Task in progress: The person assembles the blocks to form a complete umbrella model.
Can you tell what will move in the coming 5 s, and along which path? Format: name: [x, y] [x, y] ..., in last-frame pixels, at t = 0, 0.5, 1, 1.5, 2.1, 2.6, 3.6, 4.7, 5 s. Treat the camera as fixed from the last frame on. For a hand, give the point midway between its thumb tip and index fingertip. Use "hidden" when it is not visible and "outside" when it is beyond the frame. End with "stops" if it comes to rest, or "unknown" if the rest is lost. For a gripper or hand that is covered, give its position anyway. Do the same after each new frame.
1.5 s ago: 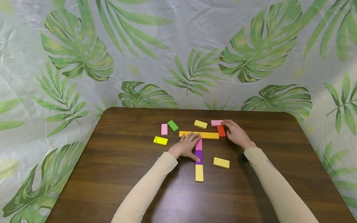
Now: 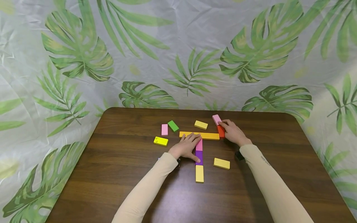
right hand: [224, 126] [224, 126] [224, 127] [224, 127] [224, 127] [225, 127] [221, 143] [220, 162] [222, 162]

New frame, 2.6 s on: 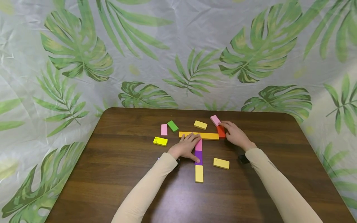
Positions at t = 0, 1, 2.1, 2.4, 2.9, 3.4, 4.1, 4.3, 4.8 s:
pale yellow block: [221, 164] [221, 164] [221, 163] [221, 163] [221, 157] [218, 146] [214, 134] [213, 131] [211, 125]
right hand: [225, 127] [220, 143] [220, 162] [221, 162] [221, 156] [219, 146] [215, 134] [214, 131] [213, 126]

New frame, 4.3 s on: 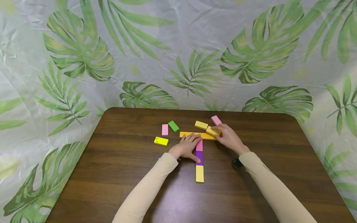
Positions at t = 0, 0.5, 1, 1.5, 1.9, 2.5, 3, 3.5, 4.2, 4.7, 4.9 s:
pale yellow block: [214, 131] [212, 126] [210, 123] [209, 121] [207, 121] [204, 120] [205, 120] [204, 117] [205, 115] stops
right hand: [215, 132] [214, 127] [212, 123] [211, 121] [210, 121] [211, 122] [214, 125] [213, 123] stops

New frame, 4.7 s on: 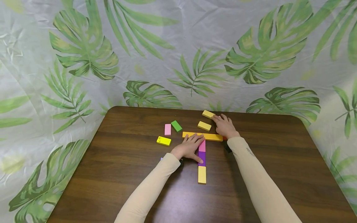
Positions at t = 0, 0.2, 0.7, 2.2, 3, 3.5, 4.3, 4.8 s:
right hand: [217, 121] [217, 121] [216, 121] [219, 121] [217, 120] [220, 121] [216, 132] [207, 143]

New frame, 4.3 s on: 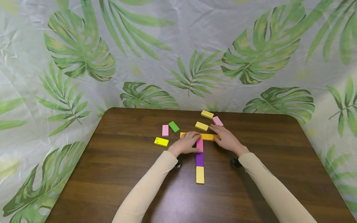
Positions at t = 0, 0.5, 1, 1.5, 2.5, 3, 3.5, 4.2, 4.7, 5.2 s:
pale yellow block: [202, 126] [202, 126] [202, 126] [201, 126] [193, 119] [194, 117] [194, 115] stops
left hand: [204, 142] [198, 131] [199, 130] [197, 130] [193, 125] [194, 123] [194, 121] stops
right hand: [213, 132] [204, 143] [202, 146] stops

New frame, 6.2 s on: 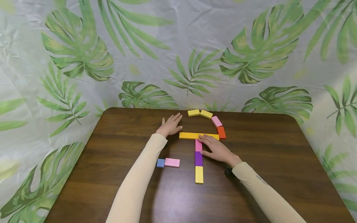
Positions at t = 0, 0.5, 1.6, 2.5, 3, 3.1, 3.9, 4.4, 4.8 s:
green block: [172, 125] [172, 125] [175, 126] [179, 124] [182, 121] [182, 121] [183, 119] [185, 117] [185, 116]
left hand: [184, 121] [178, 128] [181, 128] [181, 126] [183, 123] [183, 123] [185, 123] stops

